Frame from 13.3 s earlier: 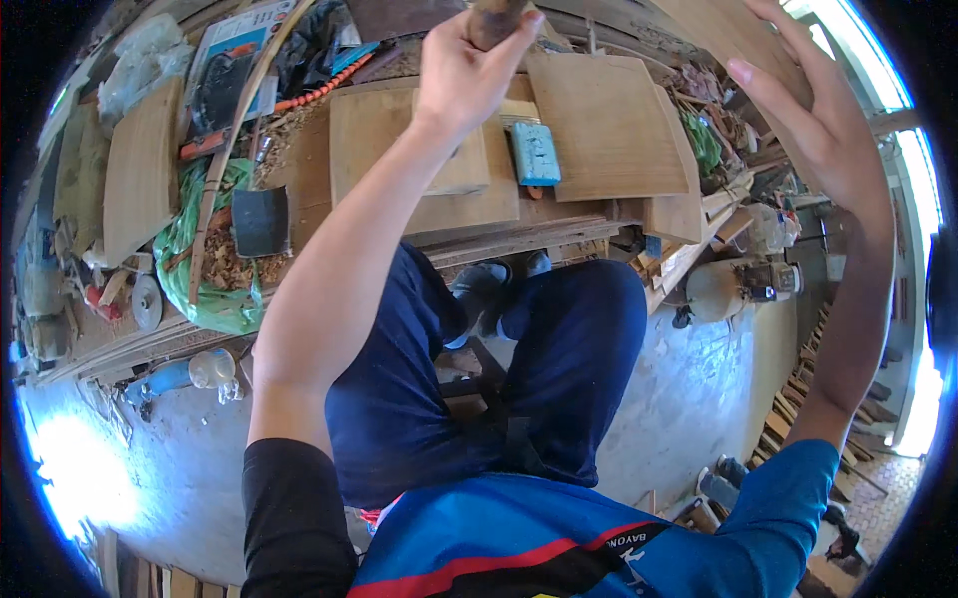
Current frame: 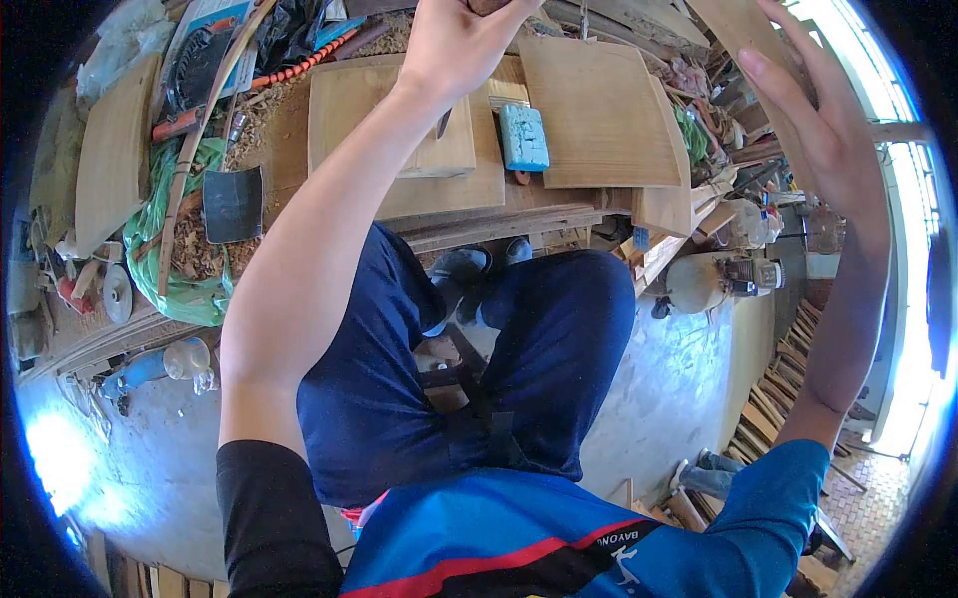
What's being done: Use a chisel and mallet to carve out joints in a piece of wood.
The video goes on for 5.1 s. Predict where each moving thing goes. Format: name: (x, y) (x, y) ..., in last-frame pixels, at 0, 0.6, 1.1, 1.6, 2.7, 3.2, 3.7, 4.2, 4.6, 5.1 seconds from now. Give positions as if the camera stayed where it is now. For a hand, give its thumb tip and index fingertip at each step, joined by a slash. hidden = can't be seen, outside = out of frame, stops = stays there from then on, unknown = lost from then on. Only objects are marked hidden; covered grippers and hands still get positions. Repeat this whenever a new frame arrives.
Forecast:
wooden-handled chisel: (482, 6) (480, 1) outside outside outside (499, 4) (478, 1) (472, 4) (461, 15) (367, 41)
short light wooden plank: (748, 40) (760, 16) (832, 21) hidden hidden hidden (865, 79) (817, 98) (770, 111) (621, 108)
left hand: outside/(528, 9) outside/(518, 15) outside/(493, 28) outside/(532, 4) (539, 1)/(509, 23) (555, 7)/(527, 23) (541, 7)/(505, 34) (535, 7)/(487, 44) (526, 13)/(493, 44) outside/(362, 12)
right hand: (739, 59)/(742, 25) (794, 49)/(785, 23) unknown

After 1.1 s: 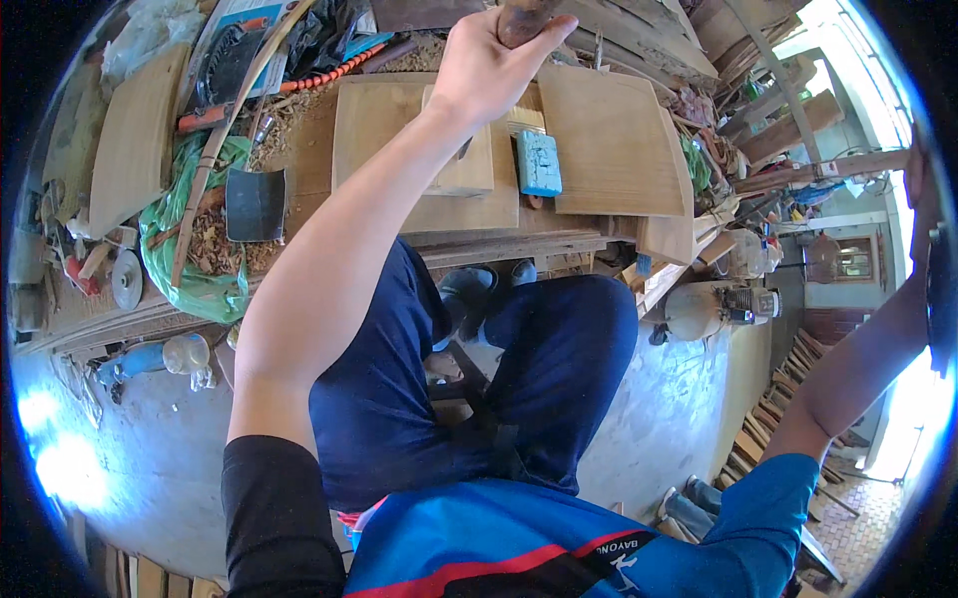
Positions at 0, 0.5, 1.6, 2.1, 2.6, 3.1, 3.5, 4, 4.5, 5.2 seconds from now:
wooden-handled chisel: (516, 28) (524, 28) (526, 29) (533, 37) (515, 32) (510, 35) (499, 44) (414, 60) (424, 69) (422, 77)
short light wooden plank: (837, 65) hidden hidden hidden (863, 121) (815, 142) (773, 152) (636, 142) (608, 145) (604, 127)
left hand: (570, 31)/(527, 60) (580, 27)/(564, 40) (570, 37)/(540, 55) (586, 45)/(557, 57) (572, 43)/(536, 65) (567, 43)/(519, 74) (559, 48)/(526, 75) outside/(413, 33) outside/(418, 40) outside/(413, 36)

